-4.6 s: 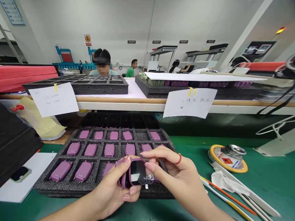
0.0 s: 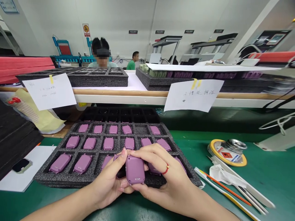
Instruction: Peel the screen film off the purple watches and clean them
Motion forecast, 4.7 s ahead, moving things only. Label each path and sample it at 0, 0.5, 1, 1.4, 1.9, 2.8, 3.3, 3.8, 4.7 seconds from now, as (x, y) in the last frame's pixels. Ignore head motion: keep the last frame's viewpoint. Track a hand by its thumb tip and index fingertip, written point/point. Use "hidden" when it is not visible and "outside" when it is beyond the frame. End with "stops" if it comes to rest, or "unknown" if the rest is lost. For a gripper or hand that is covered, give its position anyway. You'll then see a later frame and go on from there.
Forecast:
purple watch: (135, 169) (159, 149) (160, 146) hidden hidden hidden hidden (160, 154) hidden
purple watch: (121, 171) (119, 170) (133, 169) (134, 167) (133, 168) (132, 173) (143, 159) (160, 147) (139, 114)
clear screen film: hidden hidden hidden (148, 146) (143, 151) hidden hidden hidden hidden
left hand: (129, 147)/(139, 163) (121, 142)/(128, 175) (132, 148)/(142, 163) (130, 144)/(144, 163) (130, 146)/(141, 162) (128, 145)/(142, 169) (133, 149)/(142, 160) (142, 159)/(145, 171) (147, 165)/(141, 173)
right hand: (135, 178)/(131, 151) (159, 157)/(153, 139) (132, 183)/(138, 180) (153, 151)/(156, 158) (153, 163)/(149, 164) (132, 188)/(133, 157) (146, 165)/(141, 144) (159, 158)/(149, 139) (134, 117)/(134, 112)

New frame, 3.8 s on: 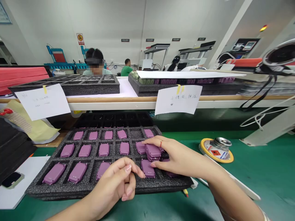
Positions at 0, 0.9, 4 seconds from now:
purple watch: (153, 150) (133, 118) hidden
left hand: (135, 163)/(138, 174) (140, 168)/(136, 178) (137, 180)/(143, 181)
right hand: (153, 161)/(142, 143) (129, 122)/(129, 117) (99, 123)/(100, 120)

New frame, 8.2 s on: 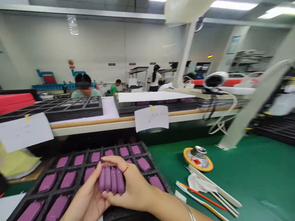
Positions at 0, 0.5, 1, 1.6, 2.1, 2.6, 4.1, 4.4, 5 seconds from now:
stack of purple watches: (112, 180) (113, 188) (112, 189) (112, 191) (113, 191) (113, 192) (110, 202) (115, 192) (114, 189)
left hand: (104, 165)/(114, 163) (102, 170)/(116, 170) (124, 197)/(117, 175) (123, 199)/(119, 175) (126, 207)/(119, 177) (127, 207)/(119, 181) (122, 202)/(124, 185) (122, 210)/(119, 167) (122, 206)/(120, 178)
right hand: (102, 200)/(101, 159) (104, 207)/(103, 154) (104, 211)/(106, 152) (102, 212)/(105, 153) (104, 212)/(107, 152) (103, 215)/(106, 154) (106, 211)/(100, 165) outside/(104, 156) (101, 214)/(102, 174)

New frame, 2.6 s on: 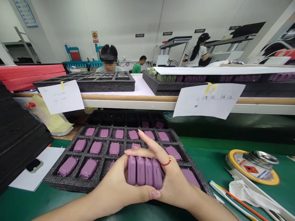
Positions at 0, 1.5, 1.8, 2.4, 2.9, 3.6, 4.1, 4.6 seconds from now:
stack of purple watches: (144, 172) (141, 181) (147, 173) (147, 170) (146, 172) (144, 172) (138, 173) (137, 175)
left hand: (162, 193)/(148, 162) (152, 184)/(157, 169) (152, 191)/(153, 149) (159, 192)/(151, 160) (145, 174)/(149, 159) (146, 170)/(148, 159) (159, 189)/(153, 162) (154, 187)/(147, 162)
right hand: (132, 190)/(141, 132) (143, 193)/(128, 141) (132, 199)/(135, 134) (131, 189)/(135, 152) (134, 185)/(136, 149) (134, 181)/(136, 144) (132, 182)/(131, 150) (158, 146)/(136, 133)

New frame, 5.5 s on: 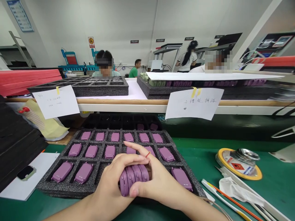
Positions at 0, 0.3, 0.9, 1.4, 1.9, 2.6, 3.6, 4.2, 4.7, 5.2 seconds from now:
stack of purple watches: (134, 178) (137, 168) (122, 165) (120, 167) (119, 169) (121, 170) (120, 169) (116, 166) (117, 167) (119, 165)
purple watch: hidden hidden (131, 164) (130, 168) (129, 171) (134, 173) (133, 172) (132, 170) (133, 167) (140, 160)
clear screen film: hidden hidden hidden (129, 143) (123, 148) (125, 148) hidden hidden hidden hidden
left hand: (142, 182)/(144, 161) (149, 193)/(127, 137) (128, 154)/(136, 159) (123, 160)/(138, 164) (120, 158)/(140, 167) (127, 160)/(140, 161) (125, 161)/(133, 158) (127, 156)/(134, 156) (124, 155)/(131, 155) (120, 150)/(129, 150)
right hand: (126, 195)/(124, 143) (126, 179)/(137, 132) (131, 175)/(138, 174) (134, 180)/(137, 149) (128, 185)/(129, 153) (141, 151)/(132, 160) unknown

